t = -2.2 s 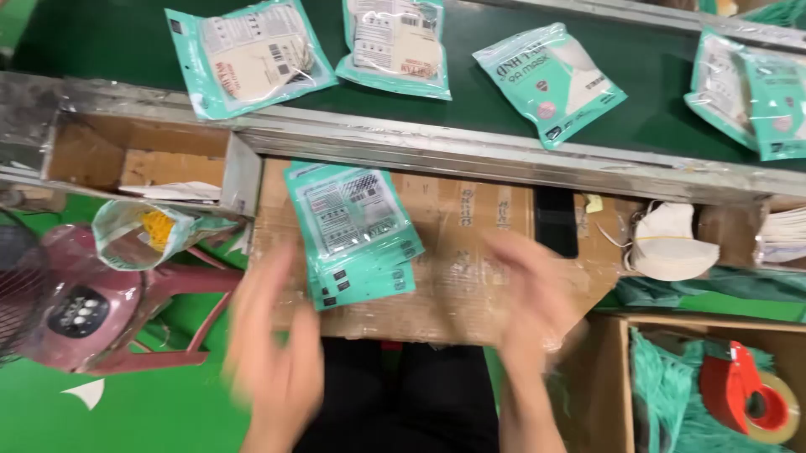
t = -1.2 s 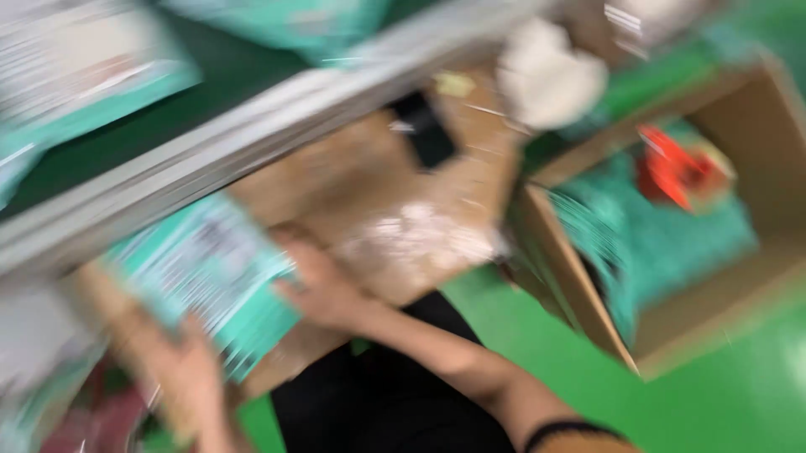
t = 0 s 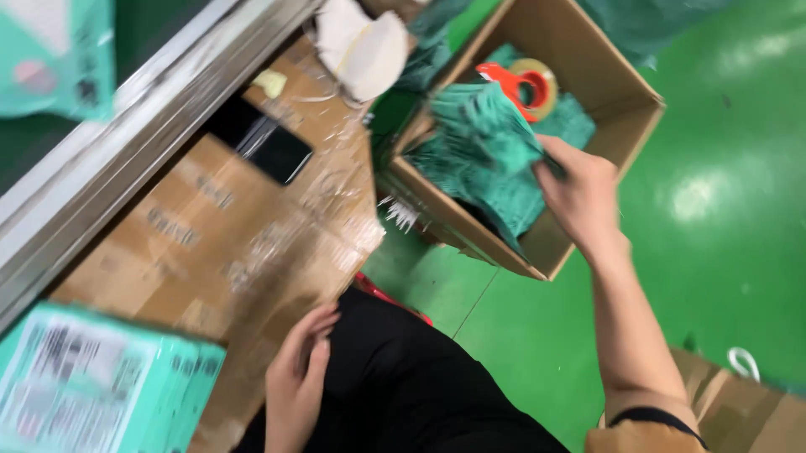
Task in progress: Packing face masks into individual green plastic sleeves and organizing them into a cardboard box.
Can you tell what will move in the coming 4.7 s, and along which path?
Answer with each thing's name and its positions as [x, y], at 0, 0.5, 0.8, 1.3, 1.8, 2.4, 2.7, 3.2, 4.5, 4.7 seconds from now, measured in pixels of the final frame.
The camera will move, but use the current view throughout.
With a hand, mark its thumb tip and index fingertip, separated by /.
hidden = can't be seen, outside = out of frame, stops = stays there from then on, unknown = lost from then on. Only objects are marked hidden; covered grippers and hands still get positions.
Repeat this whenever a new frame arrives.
stack of green plastic mask sleeves: [101, 388] [101, 388] [101, 388] [101, 388] [101, 388] [101, 388] [101, 388] [157, 294] [114, 403] [116, 402]
bunch of green plastic mask sleeves: [489, 136] outside outside outside outside outside outside outside [107, 386] [96, 392]
left hand: [318, 335]/[313, 305] [225, 446]/[248, 398] outside outside outside outside outside outside outside outside
right hand: [527, 168]/[523, 146] [303, 447]/outside outside outside outside outside [97, 330]/[89, 322] [192, 247]/[190, 244] [116, 333]/[103, 305] [130, 328]/[119, 315]

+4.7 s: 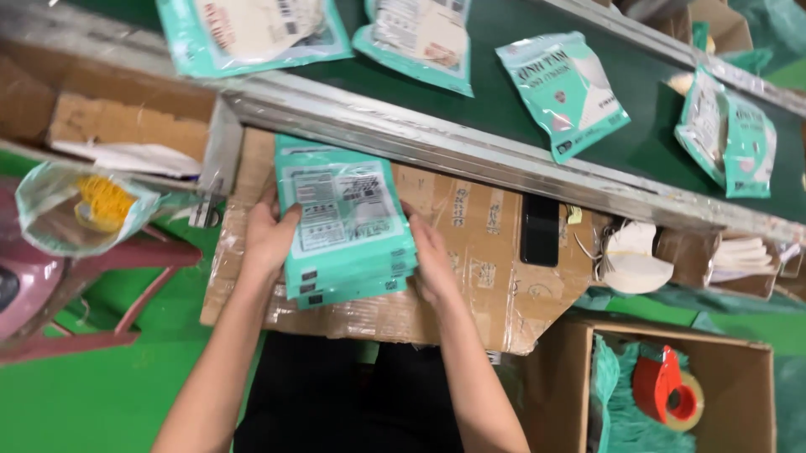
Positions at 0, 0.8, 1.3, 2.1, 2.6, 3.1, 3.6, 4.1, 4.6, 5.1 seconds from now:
stack of green plastic mask sleeves: [346, 233] [354, 233] [348, 241] [360, 233] [360, 233] [360, 233] [359, 231] [417, 269] [498, 292] [397, 261]
bunch of green plastic mask sleeves: hidden [625, 393] [625, 393] [626, 379] [617, 328] [515, 293] [485, 265] [485, 265] [485, 265] hidden
left hand: [302, 212]/[293, 180] [322, 220]/[320, 189] [334, 246]/[336, 222] [373, 281]/[377, 243] [491, 341]/[505, 342] [501, 287]/[508, 267] [302, 216]/[291, 201] [367, 245]/[372, 231] [461, 273]/[446, 256] [344, 249]/[350, 247]
right hand: [421, 217]/[407, 203] [415, 228]/[417, 197] [429, 247]/[417, 223] [636, 422]/[669, 398] [693, 412]/[696, 388] [593, 325]/[577, 321] [422, 221]/[410, 209] [460, 274]/[464, 237] [538, 309]/[545, 288] [436, 280]/[433, 258]

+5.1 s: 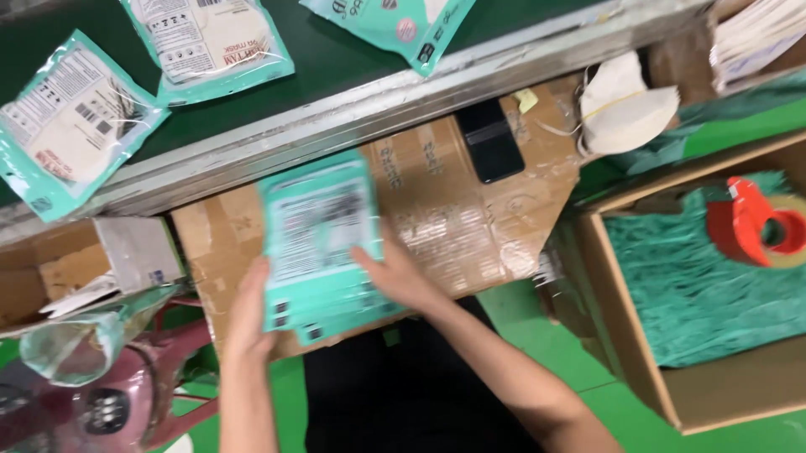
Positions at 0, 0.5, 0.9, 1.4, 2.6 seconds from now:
stack of green plastic mask sleeves: [322, 247] [262, 276] [248, 273] [252, 271] [267, 268]
left hand: [269, 261]/[286, 253] [196, 288]/[225, 279] [203, 294]/[207, 271] [211, 297]/[212, 275] [217, 304]/[218, 283]
right hand: [357, 248]/[358, 226] [294, 245]/[318, 210] [282, 256]/[292, 217] [293, 293]/[313, 245] [337, 279]/[335, 247]

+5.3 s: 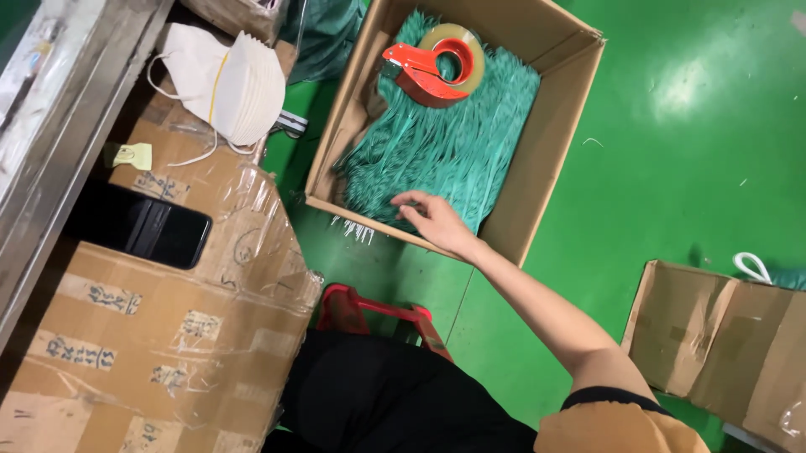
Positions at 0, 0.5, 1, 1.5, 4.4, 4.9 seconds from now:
red tape dispenser: [435, 67] [435, 67] [456, 74] [467, 85] hidden hidden
thick bundle of green plastic mask sleeves: [393, 132] [393, 132] [393, 132] [393, 132] [395, 124] [387, 114]
right hand: [407, 207]/[398, 198] [405, 212]/[396, 211] [443, 119]/[454, 72] [450, 130]/[469, 94] [393, 111]/[382, 108] [391, 113]/[373, 101]

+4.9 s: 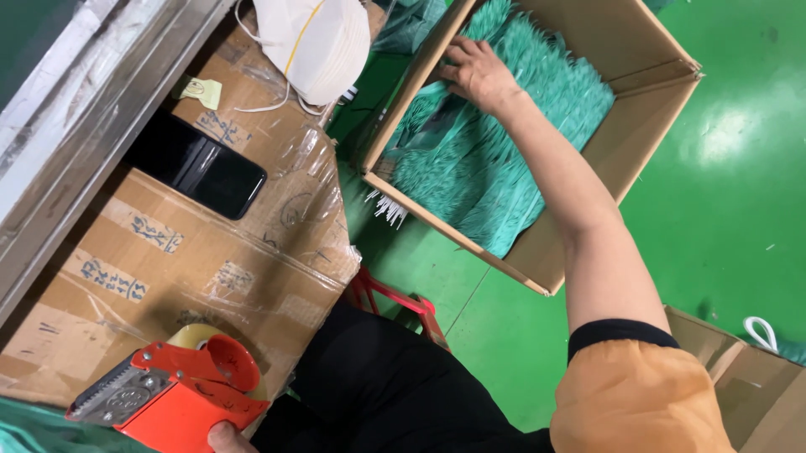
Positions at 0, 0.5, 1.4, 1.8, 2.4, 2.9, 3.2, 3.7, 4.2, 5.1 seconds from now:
red tape dispenser: hidden hidden [179, 387] [175, 391] [171, 385] [154, 376] [169, 366] [153, 367] [328, 301] [526, 127]
thick bundle of green plastic mask sleeves: [451, 94] [452, 105] [449, 96] [446, 101] [439, 102] [534, 121] [577, 152] [585, 169] [591, 175] [591, 175]
right hand: [458, 95]/[441, 77] [468, 98]/[452, 94] [445, 118]/[430, 91] [449, 113]/[424, 88] [442, 104]/[430, 97] [569, 131]/[547, 120] [606, 164]/[581, 152] [597, 226]/[560, 189] [361, 379]/[350, 312] [513, 182]/[521, 144]

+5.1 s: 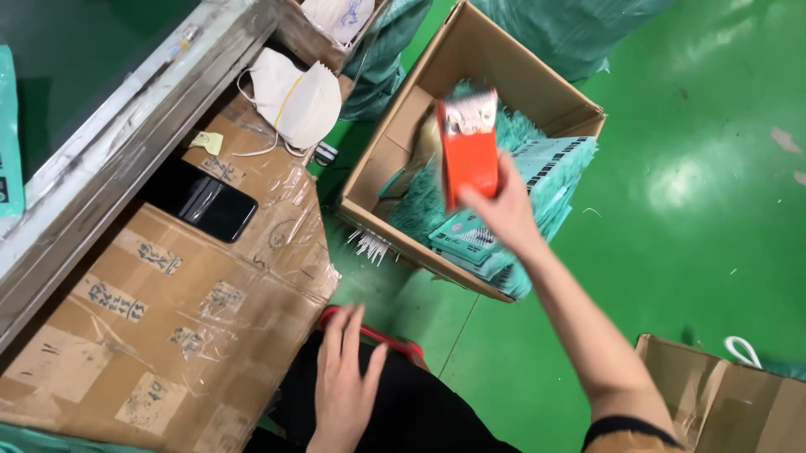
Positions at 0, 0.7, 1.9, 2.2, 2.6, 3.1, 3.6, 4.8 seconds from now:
red tape dispenser: [466, 148] [490, 104] [480, 93] stops
thick bundle of green plastic mask sleeves: [523, 199] [523, 199] [523, 199] [523, 199] [546, 174] [547, 176] [544, 178] [533, 161]
left hand: [390, 351]/[362, 307] [367, 367]/[363, 345] [360, 357]/[358, 337] [381, 324]/[381, 306] [513, 232]/[520, 212] [518, 211]/[507, 197] [514, 194]/[506, 185] [510, 182]/[501, 171]
right hand: [461, 194]/[466, 164] [469, 129]/[493, 108] [453, 139]/[482, 98] [561, 181]/[565, 168] [553, 219]/[569, 213] [530, 228]/[578, 201] [535, 211]/[593, 189] [527, 210]/[576, 181]

